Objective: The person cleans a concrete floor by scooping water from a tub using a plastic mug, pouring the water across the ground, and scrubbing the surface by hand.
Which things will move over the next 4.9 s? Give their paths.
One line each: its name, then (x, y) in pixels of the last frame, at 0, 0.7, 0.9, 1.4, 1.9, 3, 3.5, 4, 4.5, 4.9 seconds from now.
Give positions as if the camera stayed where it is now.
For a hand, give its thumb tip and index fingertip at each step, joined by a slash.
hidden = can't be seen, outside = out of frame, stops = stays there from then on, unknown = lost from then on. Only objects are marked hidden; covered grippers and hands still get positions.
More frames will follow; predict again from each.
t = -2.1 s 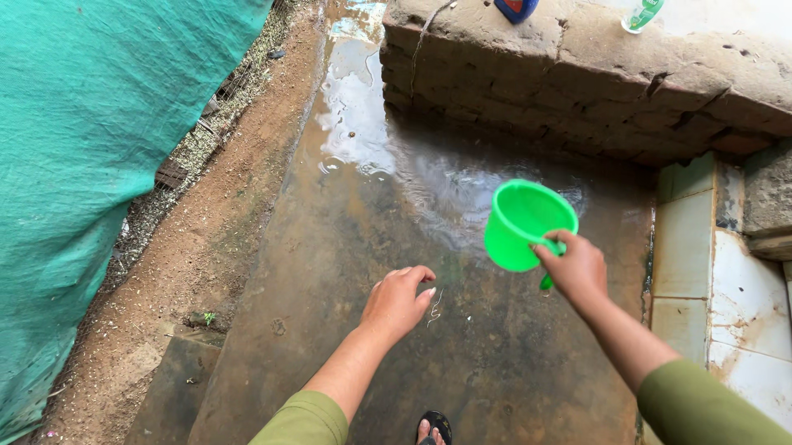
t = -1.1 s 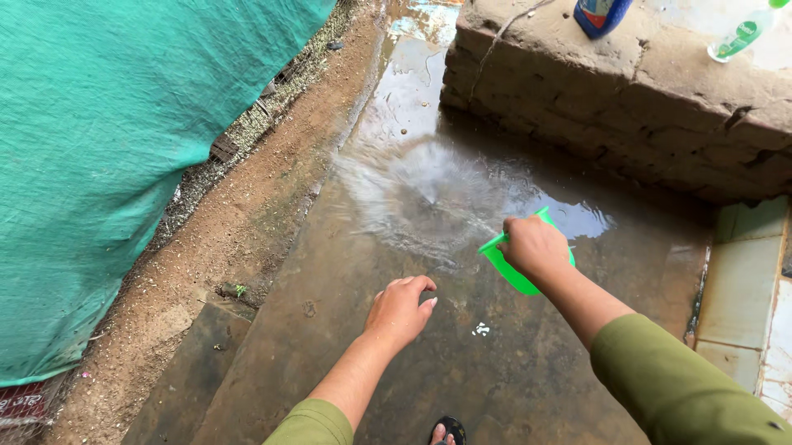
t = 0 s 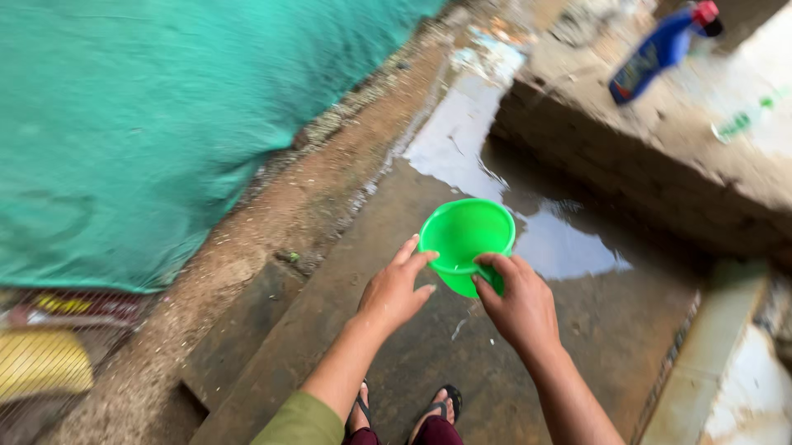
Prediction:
green plastic mug: (468, 245) (201, 349) (102, 426) outside outside hidden hidden hidden hidden hidden
left hand: (432, 293)/(434, 254) (188, 431)/(168, 386) outside outside outside unknown
right hand: (477, 281)/(482, 263) (226, 415)/(218, 381) outside outside outside unknown

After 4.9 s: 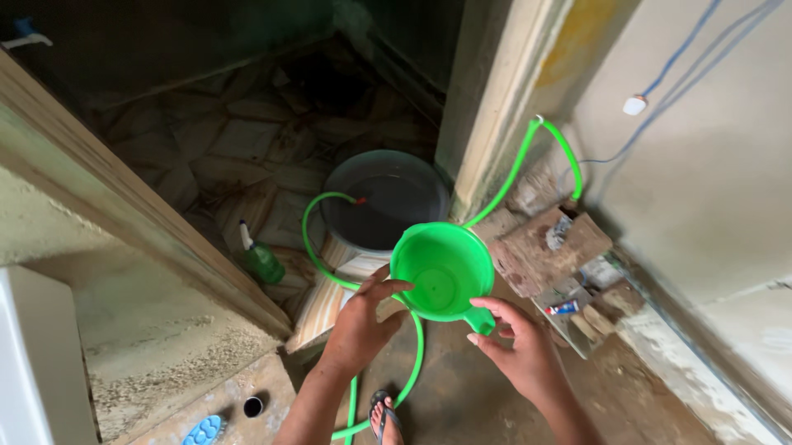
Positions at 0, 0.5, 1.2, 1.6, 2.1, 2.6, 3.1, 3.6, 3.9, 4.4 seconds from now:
green plastic mug: (442, 271) (419, 109) (413, 51) (363, 18) (354, 60) (368, 142) (365, 151) stops
left hand: (400, 321)/(406, 284) (395, 224)/(400, 199) (393, 173)/(387, 153) (369, 147)/(364, 131) (353, 151)/(351, 143) (363, 198)/(359, 195) (373, 228)/(368, 227) (368, 246)/(366, 250) (375, 252)/(380, 254) (371, 243)/(373, 245)
right hand: (471, 340)/(474, 301) (460, 237)/(460, 208) (447, 167)/(436, 144) (423, 152)/(413, 132) (413, 159)/(412, 147) (412, 201)/(416, 191) (410, 201)/(413, 193) (419, 237)/(424, 241) (383, 235)/(382, 239) (390, 241)/(386, 249)

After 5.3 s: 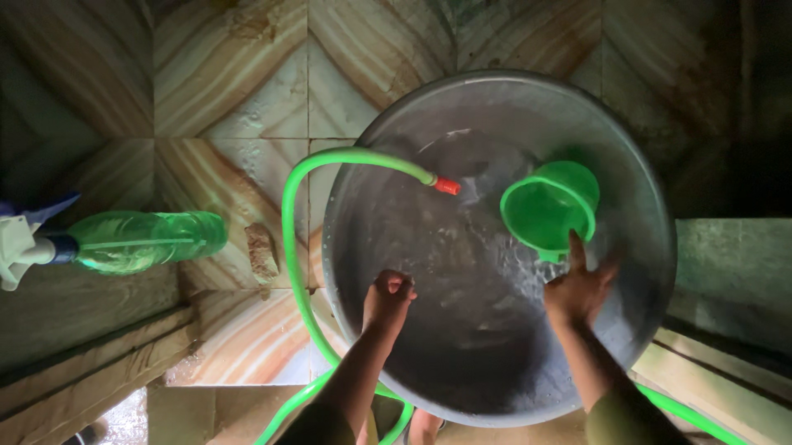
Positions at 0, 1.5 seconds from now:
green plastic mug: (551, 210) outside
left hand: (409, 280)/(407, 280) outside
right hand: (561, 276)/(578, 228) outside

